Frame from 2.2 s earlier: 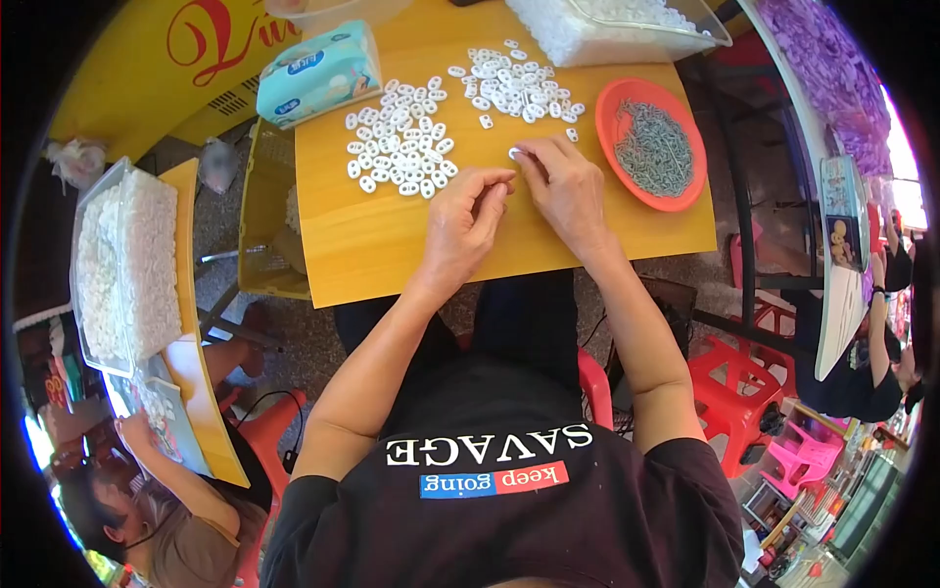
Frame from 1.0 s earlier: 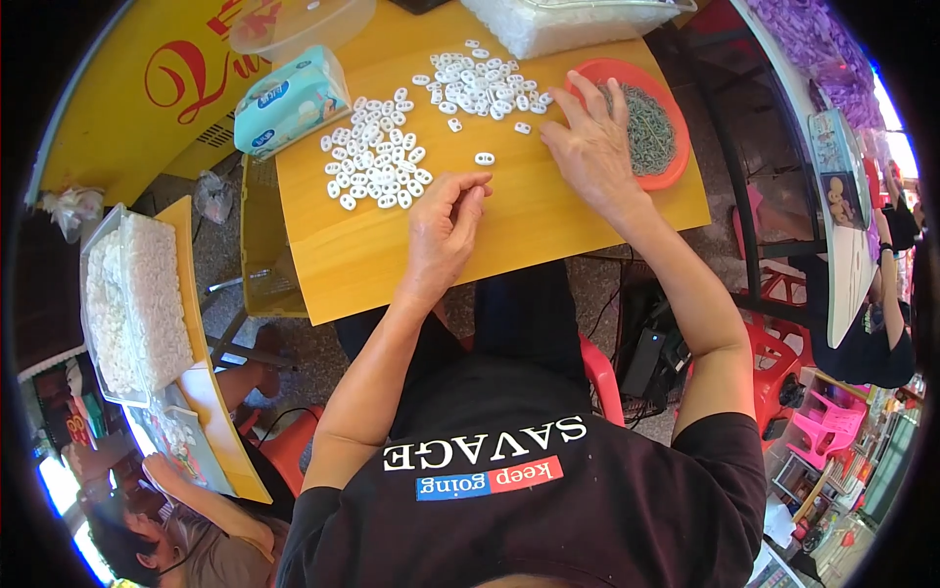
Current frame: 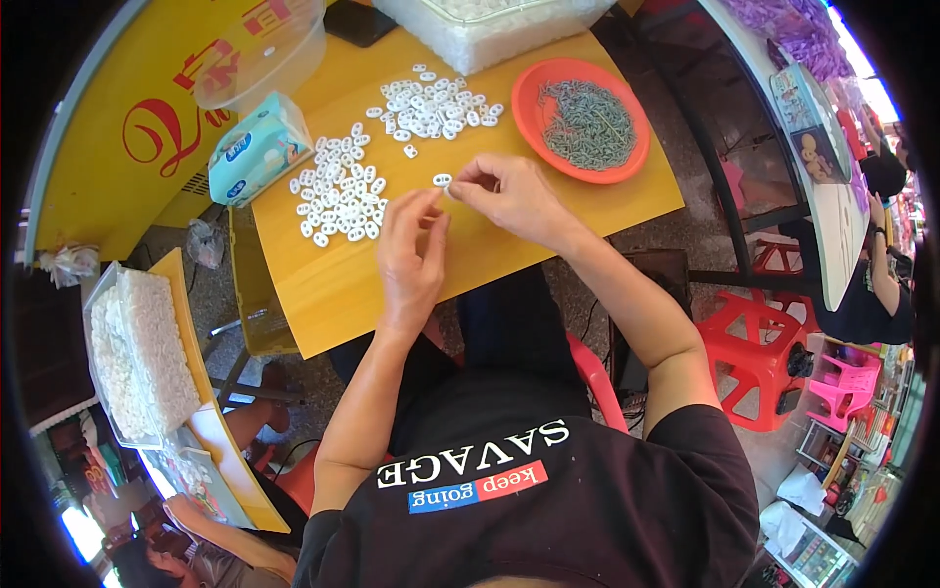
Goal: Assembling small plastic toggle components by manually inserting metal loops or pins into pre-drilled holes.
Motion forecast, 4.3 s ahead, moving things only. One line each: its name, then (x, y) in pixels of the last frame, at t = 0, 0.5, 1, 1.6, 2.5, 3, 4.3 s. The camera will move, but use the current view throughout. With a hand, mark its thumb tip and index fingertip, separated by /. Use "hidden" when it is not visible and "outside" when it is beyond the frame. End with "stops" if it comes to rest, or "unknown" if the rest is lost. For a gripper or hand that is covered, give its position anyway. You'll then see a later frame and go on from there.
small white plastic toggle plunger: (449, 190) (476, 195) (453, 191) (446, 186) (445, 185) (445, 185) (403, 193)
left hand: (439, 215)/(433, 191) (465, 216)/(462, 199) (452, 214)/(453, 208) (451, 210)/(453, 207) (451, 208)/(453, 200) (451, 208)/(453, 200) (441, 190)/(445, 186)
right hand: (458, 190)/(464, 186) (478, 195)/(474, 201) (546, 117)/(549, 110) (548, 105)/(556, 102) (550, 101)/(553, 97) (547, 101)/(553, 97) (662, 49)/(652, 32)

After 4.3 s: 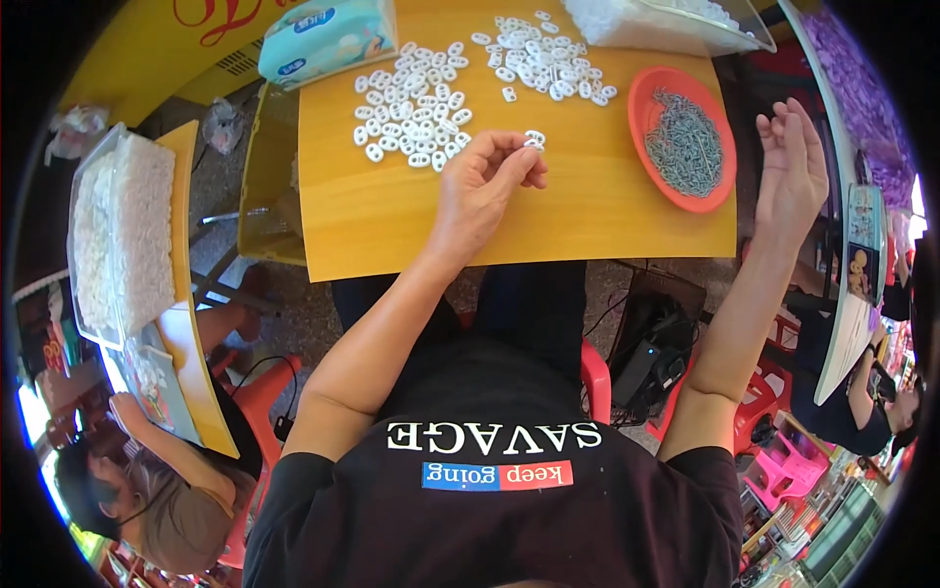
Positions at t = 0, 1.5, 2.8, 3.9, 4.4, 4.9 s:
right hand: (786, 119)/(781, 99) (550, 131)/(541, 139) (551, 138)/(541, 147) (559, 141)/(558, 139) (547, 164)/(552, 162) (553, 164)/(559, 160)

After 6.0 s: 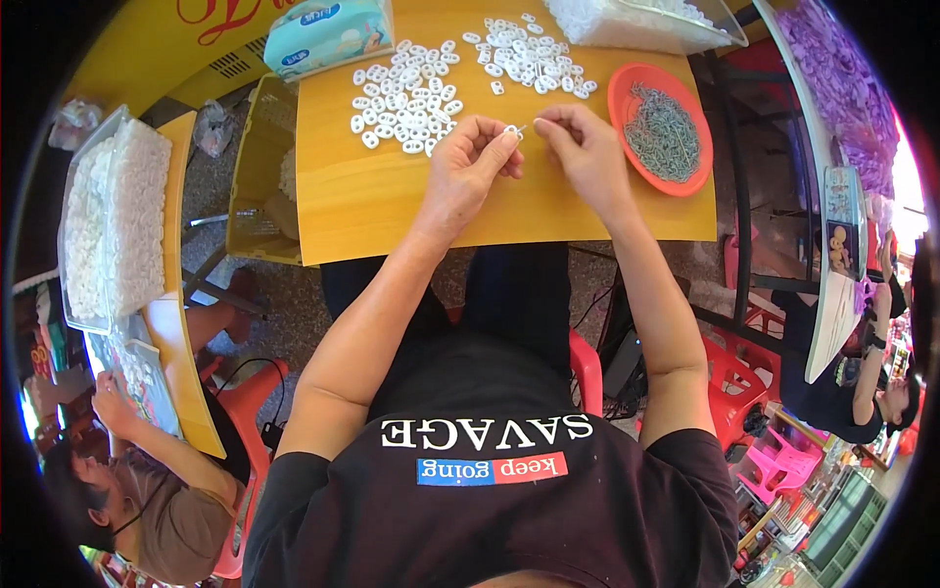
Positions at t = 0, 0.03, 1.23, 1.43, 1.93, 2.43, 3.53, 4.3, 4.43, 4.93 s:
white oval plastic toggle shell: (538, 122) (540, 121) (527, 130) (527, 125) (516, 123) (528, 138) (290, 155) hidden hidden hidden
small white plastic toggle plunger: (513, 131) (512, 130) (514, 132) (514, 128) (509, 127) (523, 142) (294, 154) hidden hidden hidden
left hand: (512, 133)/(511, 137) (512, 132)/(511, 137) (518, 136)/(515, 142) (517, 133)/(515, 141) (511, 132)/(512, 138) (523, 148)/(530, 125) (311, 156)/(312, 133) (454, 171)/(462, 153) (459, 174)/(466, 157) (462, 180)/(469, 164)
right hand: (538, 126)/(538, 119) (543, 122)/(540, 115) (540, 130)/(535, 119) (540, 129)/(534, 119) (527, 129)/(524, 117) (547, 141)/(546, 100) (453, 152)/(450, 120) (466, 105)/(470, 98) (474, 110)/(477, 103) (506, 87)/(509, 86)

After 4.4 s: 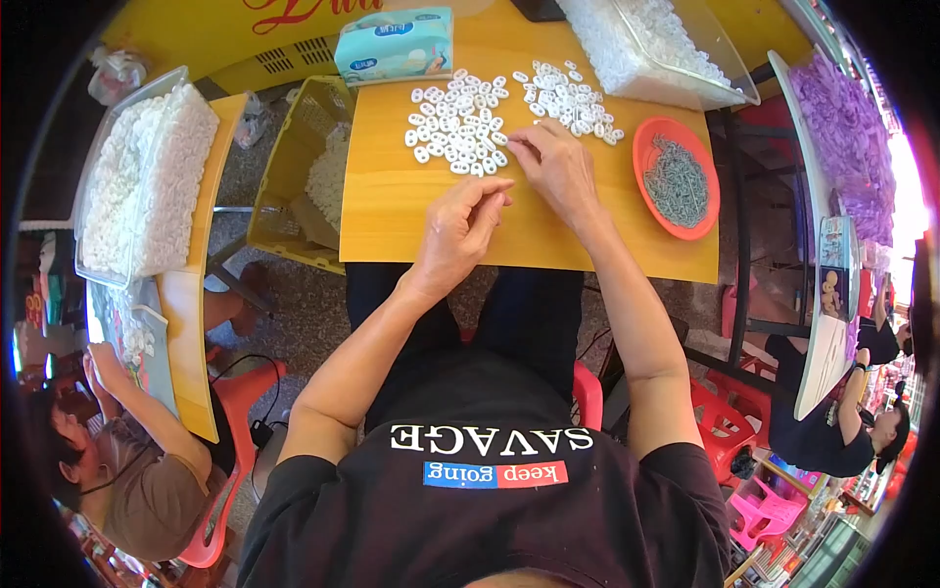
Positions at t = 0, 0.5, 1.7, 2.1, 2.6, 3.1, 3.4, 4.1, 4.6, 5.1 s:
small white plastic toggle plunger: (538, 125) (539, 125) (555, 160) (566, 170) (564, 175) (565, 172) (566, 178) (559, 157) stops
small metal spring: hidden hidden hidden hidden hidden hidden hidden (609, 140) (571, 163) (569, 167)
left hand: (500, 199)/(508, 185) (501, 205)/(509, 192) (544, 171)/(544, 161) (553, 172)/(555, 171) (553, 176)/(556, 172) (556, 172)/(558, 170) (557, 178)/(560, 175) (554, 161)/(556, 160) (561, 163)/(560, 164) (562, 163)/(560, 164)
right hand: (516, 144)/(519, 138) (547, 128)/(549, 126) (560, 165)/(558, 162) (581, 177)/(579, 172) (669, 150)/(673, 147) (662, 153)/(666, 150) (664, 162)/(667, 156) (626, 154)/(619, 142) (583, 161)/(574, 162) (578, 160)/(573, 161)

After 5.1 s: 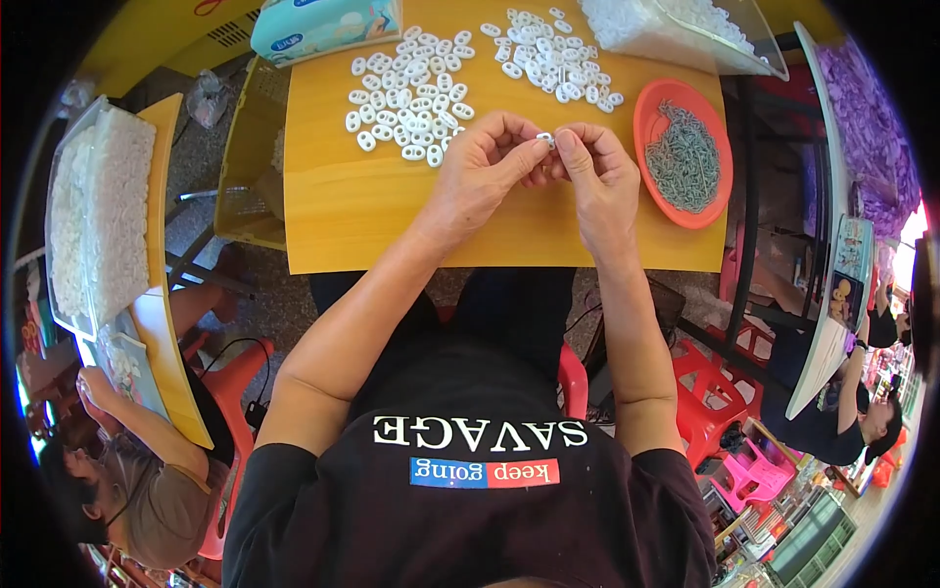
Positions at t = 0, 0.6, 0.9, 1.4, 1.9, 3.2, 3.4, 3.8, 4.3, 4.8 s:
small white plastic toggle plunger: (545, 140) (543, 138) (545, 140) (543, 138) (544, 141) (541, 140) (544, 142) (540, 132) (535, 129) (531, 124)
small metal spring: (552, 144) (553, 142) (554, 141) (553, 141) (552, 141) hidden hidden (549, 135) (547, 129) (538, 126)
white oval plastic toggle shell: hidden hidden hidden hidden hidden hidden hidden hidden (562, 98) (553, 117)
left hand: (543, 141)/(541, 141) (543, 141)/(541, 144) (545, 143)/(546, 144) (542, 141)/(542, 142) (544, 144)/(543, 146) (538, 145)/(538, 147) (541, 146)/(540, 148) (537, 136)/(537, 138) (532, 133)/(534, 135) (527, 125)/(529, 130)
right hand: (564, 136)/(557, 135) (562, 138)/(555, 140) (569, 144)/(569, 137) (556, 142)/(562, 143) (565, 146)/(570, 145) (560, 145)/(570, 145) (556, 149)/(565, 151) (579, 120)/(584, 118) (572, 102)/(583, 94) (569, 121)/(562, 112)

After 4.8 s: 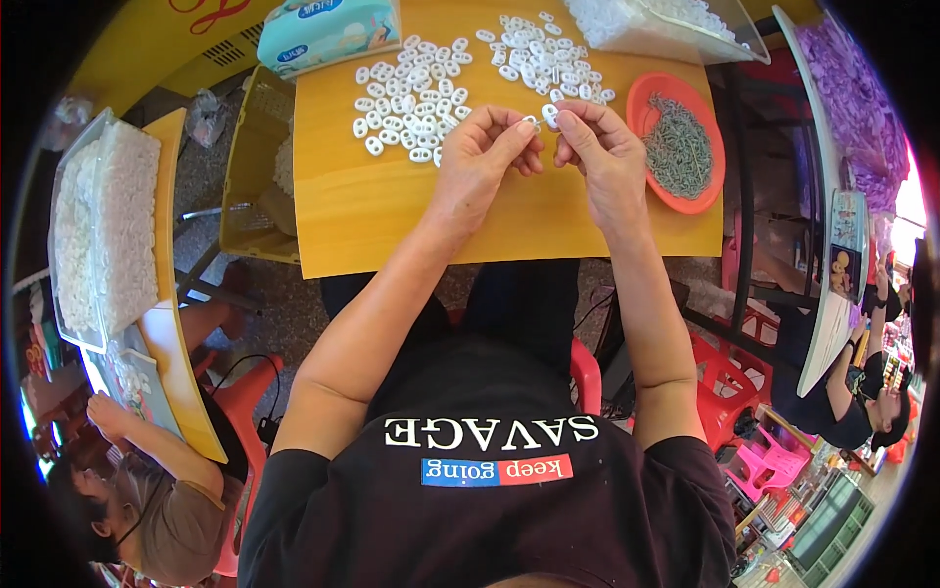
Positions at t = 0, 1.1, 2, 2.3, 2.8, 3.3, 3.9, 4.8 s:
small white plastic toggle plunger: (530, 122) (528, 121) (444, 202) (433, 198) hidden hidden hidden hidden
white oval plastic toggle shell: (551, 115) (535, 117) (448, 201) (437, 197) hidden hidden hidden hidden
small white plastic toggle plunger: hidden hidden hidden hidden hidden (545, 100) (540, 92) (542, 152)
left hand: (527, 124)/(529, 128) (527, 124)/(529, 131) (438, 204)/(477, 192) (425, 203)/(456, 186) (249, 163)/(223, 147) (472, 159)/(480, 138) (516, 156)/(523, 141) (529, 163)/(535, 147)
right hand: (567, 117)/(559, 109) (545, 129)/(546, 118) (472, 214)/(481, 134) (457, 212)/(455, 146) (548, 97)/(551, 92) (565, 125)/(567, 115) (546, 98)/(548, 88) (628, 145)/(623, 136)

